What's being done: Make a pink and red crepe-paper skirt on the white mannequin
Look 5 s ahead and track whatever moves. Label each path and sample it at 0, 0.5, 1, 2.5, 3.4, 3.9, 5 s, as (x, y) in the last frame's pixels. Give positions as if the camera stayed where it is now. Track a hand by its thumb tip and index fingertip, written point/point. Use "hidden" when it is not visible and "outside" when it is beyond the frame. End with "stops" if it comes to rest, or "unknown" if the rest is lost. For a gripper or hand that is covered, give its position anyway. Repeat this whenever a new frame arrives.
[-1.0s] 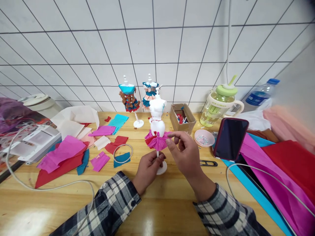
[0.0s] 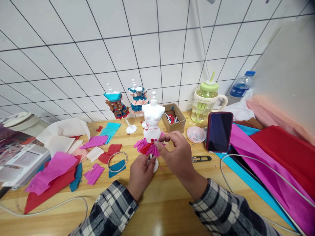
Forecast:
white mannequin with pink and red skirt: (152, 133) (156, 131) (147, 132) (153, 135) (144, 136) (147, 134) (141, 144)
left hand: (154, 158)/(154, 161) (155, 157)/(154, 161) (157, 157)/(158, 160) (158, 162)/(159, 166) (156, 162)/(158, 167) (155, 160)/(157, 159) (153, 158)/(157, 155)
right hand: (157, 142)/(159, 142) (161, 141)/(161, 141) (162, 141)/(162, 141) (160, 142)/(160, 136) (160, 167)/(157, 151) (178, 170)/(172, 158) (166, 185)/(153, 173)

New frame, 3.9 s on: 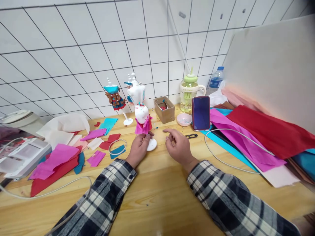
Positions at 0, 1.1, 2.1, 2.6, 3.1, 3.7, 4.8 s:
white mannequin with pink and red skirt: (142, 115) (139, 121) (154, 118) (159, 120) (158, 122) (162, 124) (142, 121)
left hand: (150, 135)/(152, 137) (149, 137)/(152, 137) (155, 140)/(156, 145) (157, 142)/(158, 146) (159, 143)/(160, 145) (161, 146)/(159, 147) (112, 139)/(115, 137)
right hand: (169, 138)/(163, 131) (159, 149)/(149, 138) (162, 144)/(157, 132) (160, 146)/(153, 138) (167, 138)/(164, 132) (167, 134)/(168, 130) (161, 149)/(159, 149)

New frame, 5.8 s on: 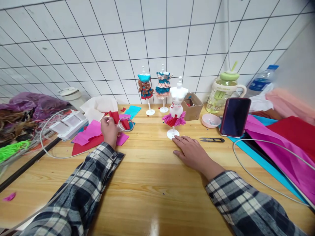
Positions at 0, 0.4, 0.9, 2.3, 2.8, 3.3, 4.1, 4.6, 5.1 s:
small red crepe-paper piece: (113, 117) (119, 116) (169, 149) (164, 146) (160, 139) (160, 142) (165, 142) stops
left hand: (111, 118)/(112, 119) (115, 117)/(115, 117) (164, 147)/(165, 147) (160, 134)/(163, 134) (160, 133)/(163, 129) (158, 131)/(159, 127) (166, 159)/(165, 156) (165, 157)/(167, 156) (166, 156)/(165, 154)
right hand: (175, 151)/(173, 139) (175, 150)/(173, 141) (174, 146)/(173, 137) (170, 169)/(166, 168) (166, 157)/(162, 141) (168, 162)/(161, 159) (171, 155)/(169, 155) (175, 156)/(170, 155) (172, 155)/(170, 154)

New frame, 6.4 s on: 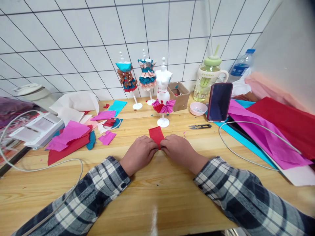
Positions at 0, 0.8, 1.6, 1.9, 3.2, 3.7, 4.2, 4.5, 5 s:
small red crepe-paper piece: (157, 136) (159, 138) (159, 139) (159, 140) (160, 144) (160, 146) (160, 148) (161, 148) (156, 149)

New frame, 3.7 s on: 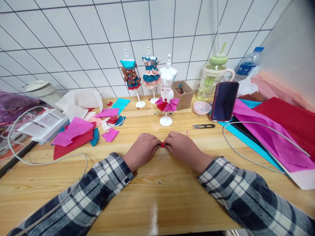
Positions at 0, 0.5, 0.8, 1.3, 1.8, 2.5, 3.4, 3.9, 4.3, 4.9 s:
small red crepe-paper piece: (163, 144) (163, 146) (163, 146) (159, 147) (162, 145) (157, 146) (158, 138) (160, 138) (161, 138) (158, 138)
left hand: (160, 146)/(162, 146) (160, 146)/(164, 146) (159, 146)/(164, 147) (161, 149)/(164, 144) (161, 146)/(162, 147) (159, 147)/(159, 147) (158, 140)/(158, 142) (160, 140)/(159, 143) (161, 140)/(162, 142) (159, 139)/(158, 139)
right hand: (167, 144)/(167, 147) (167, 146)/(167, 147) (168, 145)/(167, 146) (167, 145)/(167, 146) (165, 146)/(165, 147) (185, 130)/(185, 131) (169, 135)/(169, 137) (160, 140)/(163, 144) (161, 139)/(164, 144) (161, 143)/(161, 140)

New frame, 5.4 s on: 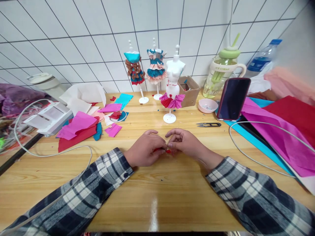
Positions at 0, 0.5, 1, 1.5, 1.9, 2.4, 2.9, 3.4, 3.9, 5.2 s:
small red crepe-paper piece: (166, 150) (161, 141) (162, 147) (160, 152) (164, 146) (163, 144) (163, 141) (163, 142) (164, 140) (170, 129)
left hand: (163, 152)/(168, 153) (163, 140)/(164, 142) (164, 145)/(165, 148) (160, 132)/(164, 142) (168, 145)/(170, 144) (166, 142)/(166, 144) (167, 139)/(163, 140) (164, 137)/(161, 134) (162, 136)/(159, 129) (167, 142)/(165, 132)
right hand: (167, 145)/(167, 138) (168, 147)/(160, 149) (163, 146)/(162, 138) (164, 147)/(166, 144) (167, 142)/(168, 139) (168, 139)/(166, 131) (167, 140)/(167, 136) (166, 142)/(166, 137) (169, 135)/(168, 136) (176, 125)/(175, 124)

